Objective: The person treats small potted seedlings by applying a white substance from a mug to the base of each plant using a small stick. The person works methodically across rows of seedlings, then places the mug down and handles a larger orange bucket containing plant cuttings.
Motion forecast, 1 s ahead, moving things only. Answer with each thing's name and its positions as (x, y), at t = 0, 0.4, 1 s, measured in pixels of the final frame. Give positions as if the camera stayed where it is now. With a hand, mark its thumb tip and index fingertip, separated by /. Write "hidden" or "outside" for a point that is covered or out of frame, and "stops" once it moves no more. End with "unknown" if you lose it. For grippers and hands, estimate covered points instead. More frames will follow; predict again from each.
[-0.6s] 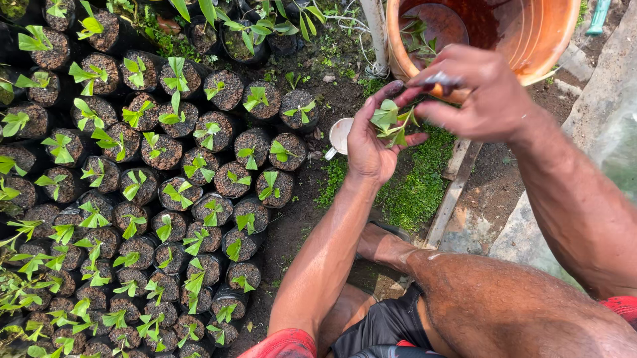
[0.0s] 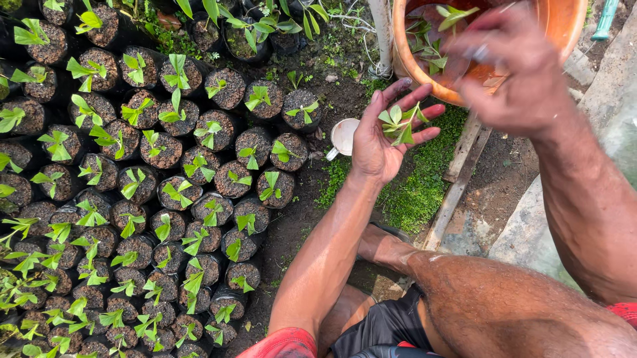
green leafy cutting: (404, 120) (424, 121) (446, 64)
green leafy cutting: (454, 16) (460, 31) (460, 31)
right hand: (453, 93)/(441, 70) (442, 115)/(435, 101) (470, 61)/(469, 66)

